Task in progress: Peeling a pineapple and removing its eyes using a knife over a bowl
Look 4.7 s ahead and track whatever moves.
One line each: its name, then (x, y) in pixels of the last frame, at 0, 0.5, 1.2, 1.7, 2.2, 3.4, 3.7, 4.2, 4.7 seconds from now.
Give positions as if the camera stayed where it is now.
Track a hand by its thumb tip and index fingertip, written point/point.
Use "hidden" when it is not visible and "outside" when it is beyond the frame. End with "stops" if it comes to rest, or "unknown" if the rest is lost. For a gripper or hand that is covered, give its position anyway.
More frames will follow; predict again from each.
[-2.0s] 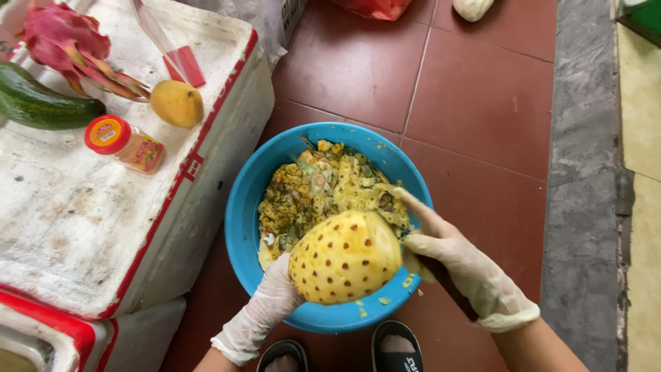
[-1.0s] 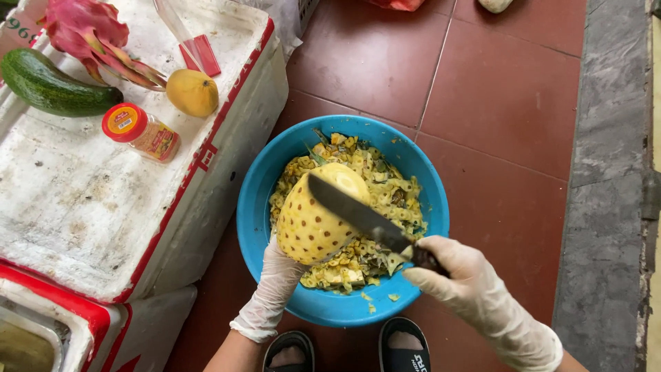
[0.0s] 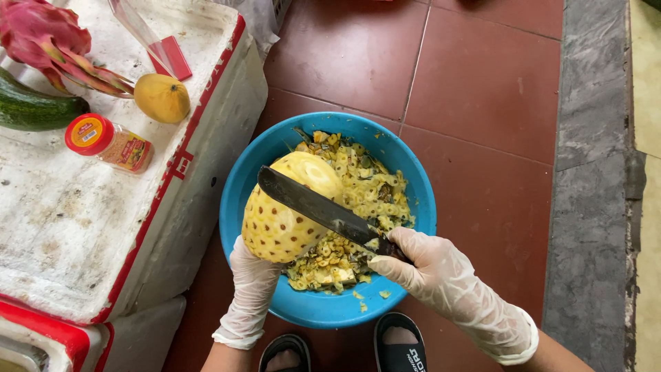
peeled yellow pineapple: (291, 208) (288, 205) (293, 207) (305, 221) (293, 222) (320, 234) (318, 228) (330, 238) (318, 237)
large dark knife with wooden handle: (341, 219) (339, 214) (343, 207) (347, 198) (355, 210) (346, 219) (354, 234) (369, 186) (346, 222)
left hand: (255, 232)/(266, 220) (249, 233)/(261, 218) (247, 238)/(264, 227) (250, 237)/(265, 228) (255, 256)/(266, 245) (258, 265)/(265, 256) (262, 265)/(268, 256) (266, 270)/(269, 261) (268, 270)/(270, 263)
right hand: (376, 263)/(377, 250) (376, 257)/(386, 254) (379, 248)/(384, 249) (377, 236)/(377, 231) (389, 251)/(406, 254) (386, 259)/(377, 233) (399, 273)/(407, 267) (400, 232)/(407, 243) (385, 262)/(379, 237)

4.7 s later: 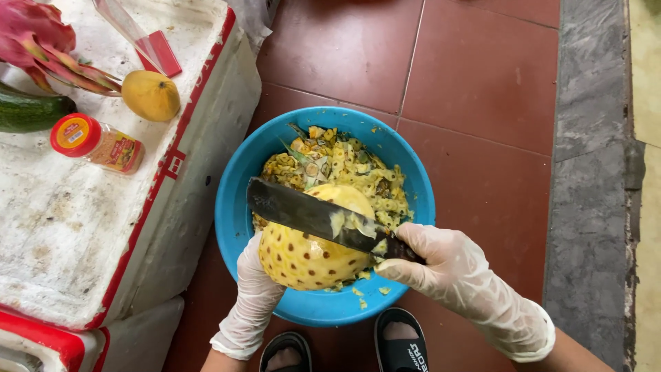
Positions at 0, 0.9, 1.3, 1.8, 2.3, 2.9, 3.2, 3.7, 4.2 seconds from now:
peeled yellow pineapple: (316, 238) (300, 231) (320, 245) (295, 230) (342, 261) (307, 257) (338, 287) (298, 266) (298, 251)
large dark knife with wooden handle: (343, 226) (342, 239) (344, 211) (364, 250) (373, 191) (372, 244) (365, 192) (430, 223) (450, 259)
left hand: (265, 273)/(268, 265) (269, 275)/(268, 268) (279, 275)/(278, 268) (276, 277)/(274, 272) (279, 279)/(277, 274) (279, 278)/(275, 274) (282, 281)/(278, 279) (292, 298)/(289, 296) (309, 274)/(305, 274)
right hand: (385, 268)/(378, 241) (388, 282)/(379, 250) (387, 268)/(382, 244) (409, 286)/(390, 262) (412, 238)/(406, 245) (409, 283)/(418, 267) (398, 222)/(396, 234) (438, 229)/(442, 251) (460, 262)/(459, 293)

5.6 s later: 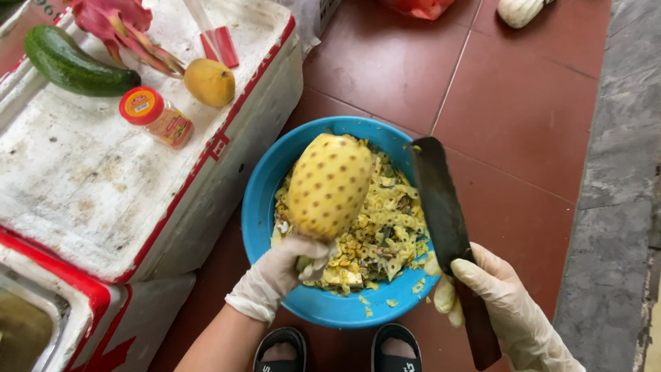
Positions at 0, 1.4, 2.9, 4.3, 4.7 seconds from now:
peeled yellow pineapple: (328, 186) (374, 183) (374, 192) (373, 184) (387, 194)
large dark knife with wooden handle: (452, 243) (393, 228) (365, 237) (384, 222) (381, 224)
left hand: (328, 256)/(327, 255) (346, 248)/(338, 232) (366, 254)/(366, 249) (350, 255)/(348, 248) (374, 257)/(364, 252)
right hand: (457, 263)/(435, 270) (401, 248)/(415, 268) (383, 256)/(395, 257) (391, 241)/(390, 254) (386, 243)/(391, 258)

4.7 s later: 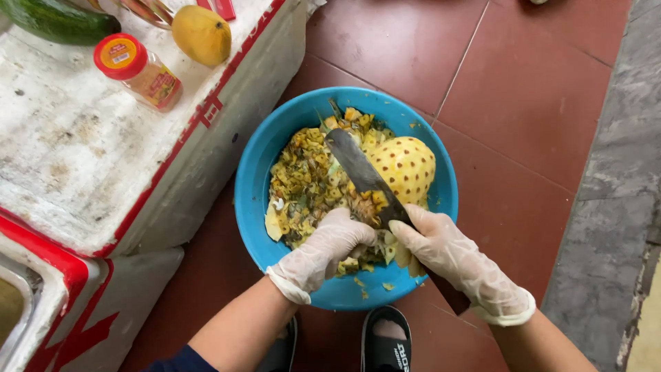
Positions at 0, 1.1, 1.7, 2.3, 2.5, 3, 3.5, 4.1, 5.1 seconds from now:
peeled yellow pineapple: (395, 178) (378, 169) (395, 169) (394, 172) (400, 179) (394, 179) (386, 164) (404, 169) (386, 154)
large dark knife with wooden handle: (387, 209) (412, 217) (396, 201) (394, 204) (388, 210) (363, 187) (408, 209) (388, 198) (415, 211)
left hand: (377, 244)/(366, 238) (358, 219)/(365, 201) (363, 224)/(348, 217) (359, 224)/(355, 214) (356, 228)/(356, 221) (359, 208)/(355, 210) (358, 216)/(347, 202) (369, 223)/(355, 216) (354, 214)/(361, 222)
right hand: (392, 229)/(396, 246) (412, 232)/(414, 252) (396, 218)/(398, 236) (391, 222)/(390, 236) (390, 226)/(387, 239) (373, 225)/(391, 229) (409, 226)/(407, 236) (393, 218)/(391, 228) (424, 232)/(416, 242)

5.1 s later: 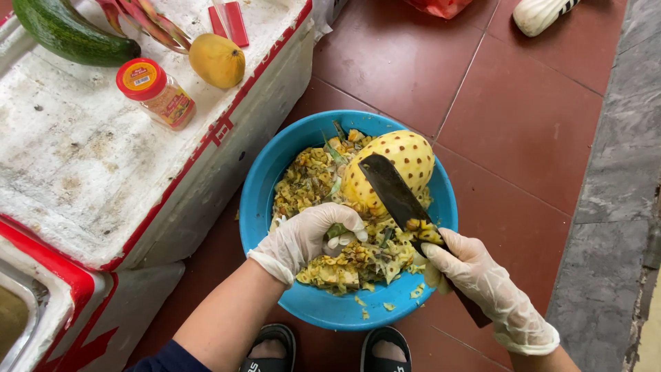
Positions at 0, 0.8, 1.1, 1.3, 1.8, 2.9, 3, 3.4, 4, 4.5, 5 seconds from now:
peeled yellow pineapple: (388, 172) (377, 162) (372, 163) (386, 167) (373, 151) (378, 184) (374, 183) (374, 185) (391, 198) (360, 183) (359, 190)
large dark knife with wooden handle: (416, 227) (406, 200) (399, 199) (382, 203) (404, 178) (424, 135) (423, 132) (443, 171) (438, 146) (393, 146) (402, 186)
blue plastic basin of peelings: (349, 220) (349, 220) (349, 220) (349, 220) (349, 220) (349, 224) (348, 224) (353, 244) (350, 245) (332, 269) (332, 269)
left hand: (357, 228)/(364, 236) (363, 221)/(363, 229) (363, 224)/(361, 229) (375, 227)/(371, 231) (374, 206)/(365, 202) (364, 251)/(370, 259) (362, 248)/(370, 256) (359, 248)/(368, 256) (369, 258)/(382, 268) (349, 243)/(360, 251) (352, 253)/(362, 266)
right hand: (424, 247)/(417, 257) (415, 223)/(409, 231) (407, 225)/(399, 229) (389, 225)/(381, 222) (403, 209)/(403, 215) (415, 141)/(410, 132) (420, 144)/(411, 134) (438, 174)/(429, 171) (430, 141)/(415, 135) (382, 149)/(378, 150) (414, 168)/(389, 184)

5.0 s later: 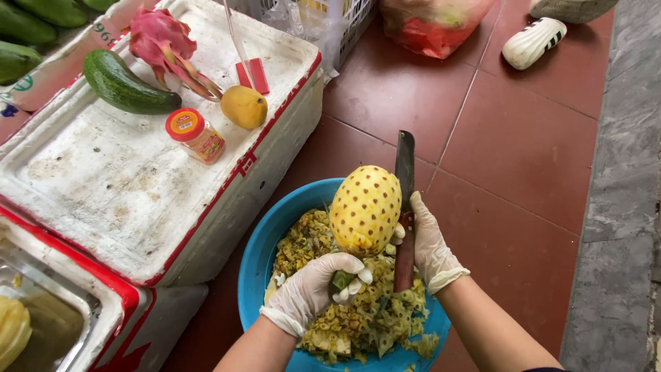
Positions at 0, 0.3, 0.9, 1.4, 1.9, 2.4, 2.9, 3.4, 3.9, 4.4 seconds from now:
peeled yellow pineapple: (366, 210) (360, 216) (358, 186) (361, 192) (364, 195) (378, 200) (385, 202) (372, 207) (368, 200) (372, 201)
large dark knife with wooden handle: (405, 207) (410, 210) (383, 233) (386, 234) (384, 231) (374, 223) (377, 226) (352, 241) (405, 255) (383, 240)
left hand: (361, 266)/(371, 278) (367, 273)/(342, 239) (344, 245)/(340, 229) (351, 247)/(344, 234) (350, 248)/(343, 238) (362, 253)/(354, 238) (372, 259)/(365, 241) (363, 260)/(358, 252) (351, 255)/(353, 256) (353, 266)/(355, 250)
right hand: (414, 190)/(393, 206) (406, 206)/(395, 211) (382, 242)/(382, 253) (391, 244)/(390, 258) (385, 242)/(389, 257) (369, 245)/(375, 245) (376, 250)/(379, 246) (373, 260)/(382, 267) (407, 263)/(406, 283) (389, 258)/(393, 271)

